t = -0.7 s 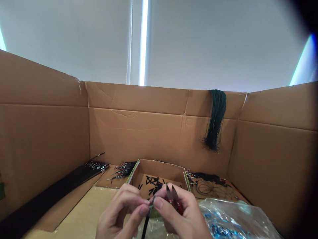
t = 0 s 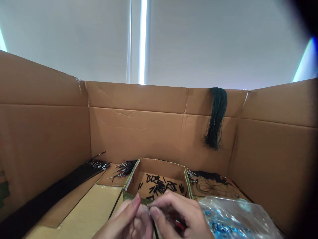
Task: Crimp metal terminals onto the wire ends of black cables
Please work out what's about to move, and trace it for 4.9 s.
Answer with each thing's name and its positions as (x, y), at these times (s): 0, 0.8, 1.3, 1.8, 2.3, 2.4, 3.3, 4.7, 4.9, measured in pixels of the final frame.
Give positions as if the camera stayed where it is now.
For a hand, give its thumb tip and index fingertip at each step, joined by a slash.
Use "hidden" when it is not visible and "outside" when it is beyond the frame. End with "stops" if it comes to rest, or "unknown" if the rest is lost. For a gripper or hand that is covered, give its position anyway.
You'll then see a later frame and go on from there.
black cable with stripped end: (154, 226) (156, 224) (155, 208) (150, 188) (157, 213) (157, 216) (158, 209) (166, 234) (167, 237)
red-handled thread snips: (177, 224) (173, 204) (164, 188) (165, 189) (163, 189) (162, 188) (167, 191) (171, 191) (169, 193)
right hand: (152, 209)/(149, 220) (154, 196)/(155, 209) (153, 180)/(153, 196) (152, 182)/(156, 195) (150, 183)/(153, 197) (149, 185)/(152, 198) (152, 185)/(153, 196) (154, 192)/(159, 201) (152, 194)/(157, 206)

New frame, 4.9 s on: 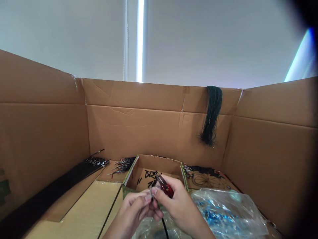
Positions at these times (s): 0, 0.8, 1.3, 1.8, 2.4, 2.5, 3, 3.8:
black cable with stripped end: (164, 224) (166, 223) (152, 222) (153, 191) (150, 228) (151, 225) (155, 227) (147, 216)
red-handled thread snips: (166, 187) (163, 188) (175, 196) (167, 191) (174, 191) (176, 190) (167, 190) (170, 196)
left hand: (153, 194)/(157, 208) (150, 194)/(151, 213) (151, 189)/(153, 203) (157, 204)/(163, 189) (156, 200)/(162, 195) (151, 195)/(158, 199) (142, 194)/(145, 216) (143, 195)/(151, 214)
right hand: (151, 188)/(155, 198) (149, 187)/(152, 198) (156, 188)/(157, 184) (158, 183)/(158, 189) (159, 183)/(156, 186) (159, 184)/(158, 189) (153, 186)/(154, 200) (149, 191)/(152, 200)

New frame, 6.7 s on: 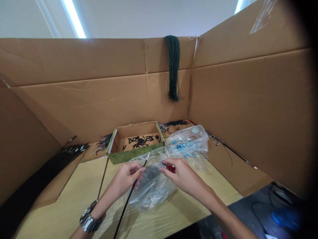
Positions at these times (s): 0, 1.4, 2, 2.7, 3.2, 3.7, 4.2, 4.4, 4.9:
black cable with stripped end: (128, 199) (129, 209) (127, 210) (127, 207) (129, 204) (129, 203) (128, 200) (129, 200) (124, 197)
red-handled thread snips: (170, 167) (157, 164) (158, 163) (157, 164) (154, 164) (153, 163) (155, 163) (153, 162) (157, 161)
left hand: (147, 169)/(143, 176) (150, 171)/(145, 181) (148, 170)/(144, 179) (148, 169)/(144, 179) (149, 170)/(144, 180) (149, 169)/(144, 179) (147, 166)/(142, 175) (148, 168)/(143, 177) (141, 161)/(142, 167)
right hand: (161, 169)/(161, 172) (155, 168)/(156, 169) (157, 166)/(158, 167) (157, 167)/(159, 169) (154, 168)/(157, 169) (154, 166)/(156, 167) (156, 168)/(158, 169) (154, 164)/(156, 166) (158, 165)/(158, 167)

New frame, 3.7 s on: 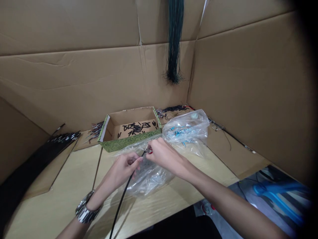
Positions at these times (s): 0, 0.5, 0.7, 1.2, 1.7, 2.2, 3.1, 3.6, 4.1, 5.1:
black cable with stripped end: (124, 193) (123, 190) (124, 190) (118, 187) (129, 156) (131, 158) (131, 157) (132, 157) stops
red-handled thread snips: (149, 151) (151, 151) (149, 150) (154, 149) (156, 149) (153, 149) (151, 148) (151, 146) (148, 149) (149, 150)
left hand: (145, 158)/(139, 168) (143, 155)/(138, 164) (144, 157)/(138, 166) (136, 150)/(137, 155) (137, 151)/(138, 157) (138, 153)/(140, 159) (136, 152)/(139, 158) (138, 153)/(140, 159) (138, 154)/(139, 162) (139, 154)/(140, 162)
right hand: (150, 154)/(153, 155) (153, 156)/(155, 157) (150, 153)/(153, 154) (155, 153)/(155, 155) (155, 152)/(157, 155) (151, 151)/(153, 154) (149, 151)/(151, 152) (148, 150)/(149, 150) (146, 152)/(147, 151) (146, 153)/(147, 151)

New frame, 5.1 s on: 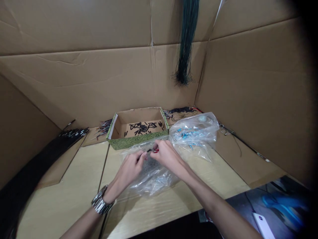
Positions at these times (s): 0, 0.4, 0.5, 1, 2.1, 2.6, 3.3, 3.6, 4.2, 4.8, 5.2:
black cable with stripped end: (140, 158) (139, 157) (140, 157) (138, 156) (140, 157) (140, 157) (139, 158) (139, 157) (121, 195) (120, 197) (119, 199)
red-handled thread snips: (156, 150) (158, 150) (157, 150) (158, 149) (160, 146) (160, 147) (160, 146) (159, 146) (164, 147) (164, 152) (160, 149)
right hand: (153, 154)/(153, 152) (155, 153)/(155, 151) (155, 153)/(155, 151) (153, 152)/(154, 151) (151, 150)/(153, 149) (151, 150)/(152, 151) (152, 150)/(153, 149) (153, 150)/(154, 149) (157, 146)/(160, 155) (156, 152)/(160, 157) (153, 150)/(155, 155)

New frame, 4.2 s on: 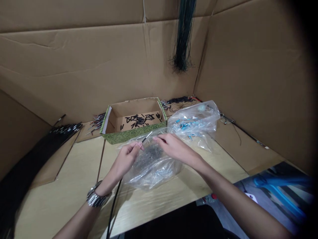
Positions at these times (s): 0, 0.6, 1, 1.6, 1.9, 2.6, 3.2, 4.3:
black cable with stripped end: (118, 191) (117, 193) (116, 196) (118, 194) (117, 196) (140, 151) (136, 151) (148, 146)
left hand: (143, 143)/(144, 152) (146, 146)/(146, 155) (145, 145)/(146, 154) (145, 145)/(145, 154) (145, 145)/(145, 154) (145, 146)/(145, 155) (142, 145)/(143, 154) (146, 147)/(147, 158)
right hand: (155, 139)/(158, 149) (154, 145)/(158, 150) (151, 143)/(153, 148) (151, 143)/(154, 144) (151, 144)/(155, 145) (154, 143)/(157, 144) (158, 143)/(161, 144) (154, 145)/(157, 145)

